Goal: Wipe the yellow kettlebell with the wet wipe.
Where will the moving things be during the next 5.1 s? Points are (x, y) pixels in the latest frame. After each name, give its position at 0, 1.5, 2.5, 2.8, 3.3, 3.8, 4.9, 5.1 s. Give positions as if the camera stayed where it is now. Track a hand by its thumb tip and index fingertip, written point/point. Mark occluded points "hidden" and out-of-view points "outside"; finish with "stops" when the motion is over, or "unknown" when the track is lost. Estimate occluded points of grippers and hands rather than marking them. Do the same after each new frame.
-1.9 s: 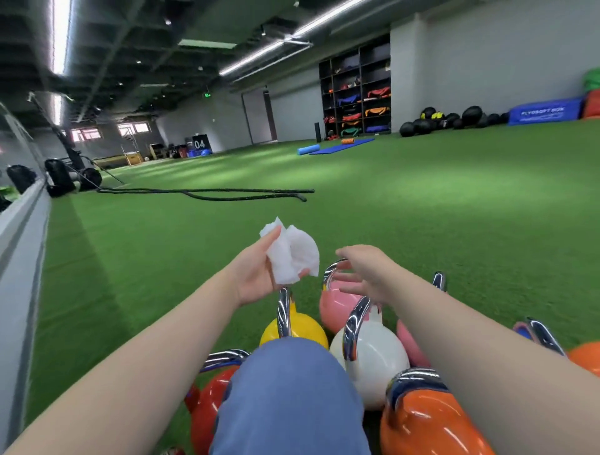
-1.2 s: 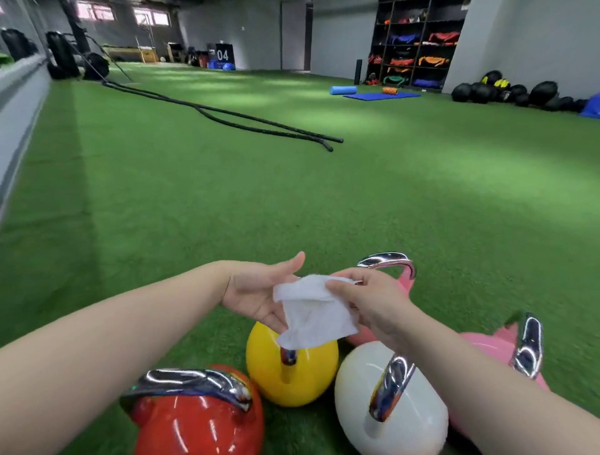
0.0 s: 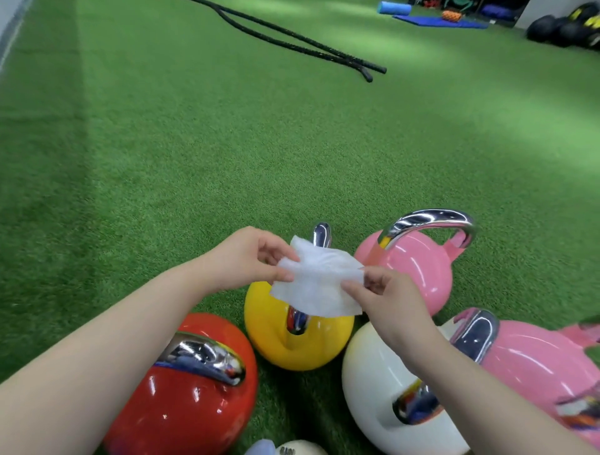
white wet wipe: (319, 280) (303, 274) (293, 318) (298, 285) (293, 323) (304, 342) (296, 339) (295, 351)
left hand: (293, 282)/(302, 264) (274, 260)/(290, 249) (272, 286)/(282, 282) (273, 289)/(289, 267) (278, 302)/(295, 276) (279, 303)/(296, 276) (282, 300)/(299, 283) (282, 298)/(299, 282)
right hand: (338, 282)/(346, 295) (301, 246)/(298, 257) (278, 304)/(289, 302) (289, 260)/(292, 263) (274, 305)/(286, 312) (282, 353)/(297, 309) (277, 333)/(289, 327) (274, 347)/(307, 305)

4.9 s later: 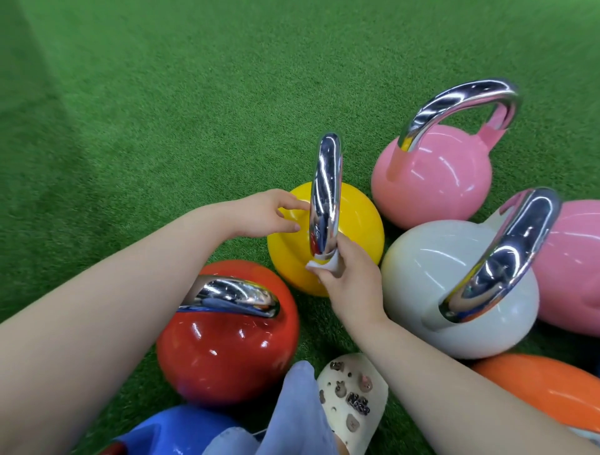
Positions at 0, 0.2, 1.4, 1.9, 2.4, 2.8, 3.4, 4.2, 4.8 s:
white wet wipe: (324, 264) (326, 276) (317, 271) (318, 262) (323, 262) (320, 259) (321, 253) (341, 267) (338, 228)
left hand: (302, 229)/(317, 210) (302, 228)/(317, 209) (352, 309)/(316, 259) (328, 286)/(323, 243) (338, 263)/(316, 235) (339, 269)/(312, 240) (347, 245)/(334, 242) (345, 233)/(331, 236) (341, 154)/(327, 183)
right hand: (304, 262)/(314, 254) (303, 276)/(329, 229) (343, 281)/(332, 249) (343, 288)/(333, 252) (339, 276)/(329, 247) (325, 251)/(313, 242) (340, 253)/(340, 230) (363, 266)/(349, 242) (364, 245)/(357, 218)

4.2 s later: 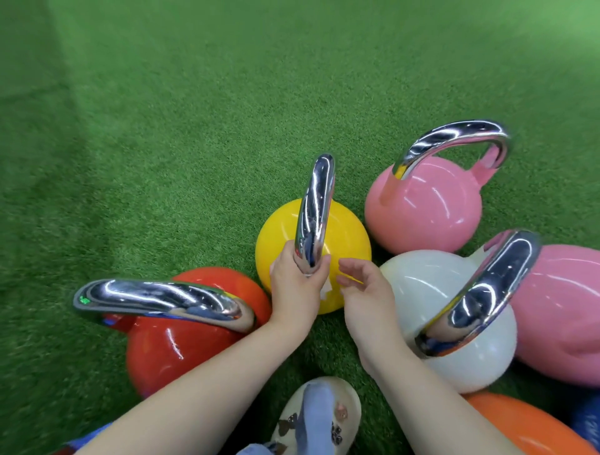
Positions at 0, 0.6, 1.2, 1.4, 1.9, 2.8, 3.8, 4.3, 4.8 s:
white wet wipe: (323, 286) (325, 247) (316, 220) (309, 221) (306, 233) (314, 200) (314, 195) (306, 255) (304, 267)
left hand: (332, 253)/(316, 255) (334, 176)/(319, 201) (279, 151)/(310, 210) (269, 139)/(298, 190) (275, 157)/(290, 188) (242, 135)/(301, 165) (300, 201)/(312, 217) (311, 213)/(315, 231) (291, 265)/(299, 249)
right hand: (346, 287)/(335, 262) (346, 268)/(341, 240) (281, 206)/(295, 221) (291, 198)/(297, 216) (278, 222)/(288, 226) (295, 183)/(299, 185) (297, 157)/(295, 183) (265, 254)/(284, 252) (307, 269)/(307, 250)

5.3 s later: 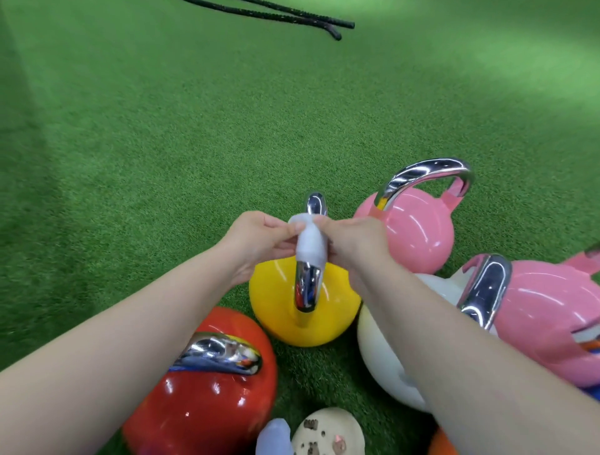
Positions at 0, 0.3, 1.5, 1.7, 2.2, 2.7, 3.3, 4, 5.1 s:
white wet wipe: (309, 240) (309, 238) (314, 234) (311, 243) (321, 198) (315, 221) (319, 197) (256, 172) (288, 254)
left hand: (304, 226)/(303, 236) (301, 230)/(308, 243) (308, 229)/(313, 239) (318, 236)/(326, 254) (333, 194)/(335, 216) (330, 224)/(314, 229) (329, 199)/(332, 213) (237, 162)/(241, 159) (285, 208)/(283, 227)
right hand: (303, 214)/(313, 232) (306, 219)/(310, 242) (309, 248)/(308, 250) (307, 281)/(307, 250) (326, 220)/(313, 197) (329, 274)/(310, 236) (288, 230)/(302, 212) (291, 249)/(313, 242) (345, 243)/(344, 225)

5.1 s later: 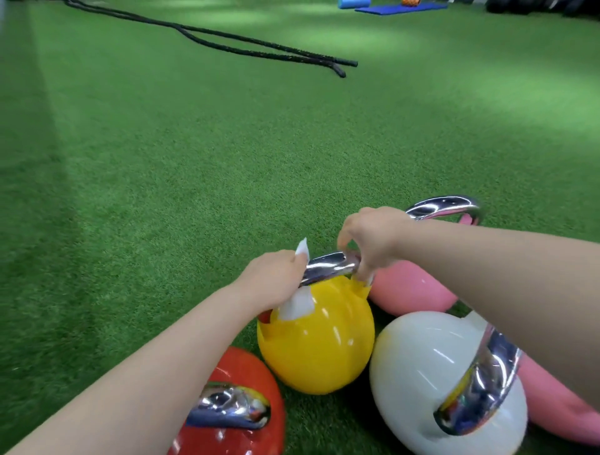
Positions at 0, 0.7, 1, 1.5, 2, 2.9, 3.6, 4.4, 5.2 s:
white wet wipe: (298, 293) (301, 263) (317, 268) (339, 268) (321, 273) (303, 329) (318, 266) (306, 336) (303, 316)
left hand: (296, 247)/(293, 264) (292, 237)/(320, 255) (306, 244)/(324, 255) (333, 236)/(338, 268) (330, 267)/(336, 294) (278, 270)/(279, 256) (279, 296)/(283, 297) (284, 323)/(288, 331) (300, 308)/(289, 311)
right hand: (356, 281)/(354, 263) (334, 264)/(332, 281) (336, 266)/(334, 272) (345, 242)/(341, 249) (309, 253)/(288, 280) (279, 325)/(287, 334) (298, 262)/(304, 270) (274, 319)/(291, 318) (300, 316)/(292, 310)

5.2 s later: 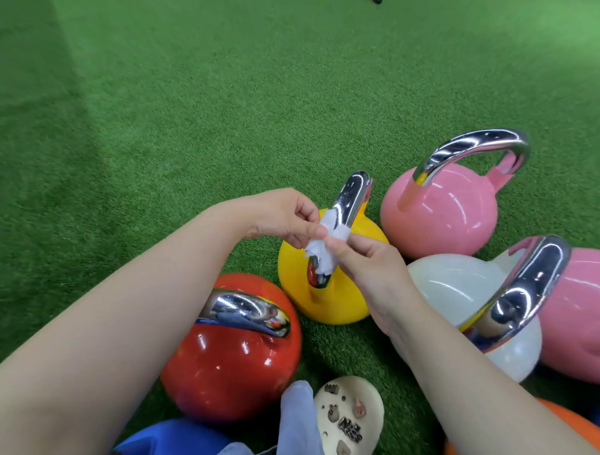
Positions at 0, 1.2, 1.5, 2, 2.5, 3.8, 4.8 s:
white wet wipe: (326, 243) (323, 291) (325, 290) (319, 288) (318, 278) (320, 292) (321, 286)
left hand: (323, 237)/(312, 239) (302, 273)/(293, 257) (321, 312)/(320, 278) (299, 301)/(300, 293) (301, 274)/(302, 271) (301, 294)/(300, 295) (306, 278)/(321, 266)
right hand: (324, 241)/(316, 235) (325, 301)/(338, 286) (320, 319)/(324, 273) (302, 298)/(327, 285) (315, 274)/(325, 283) (326, 315)/(320, 268) (304, 291)/(319, 285)

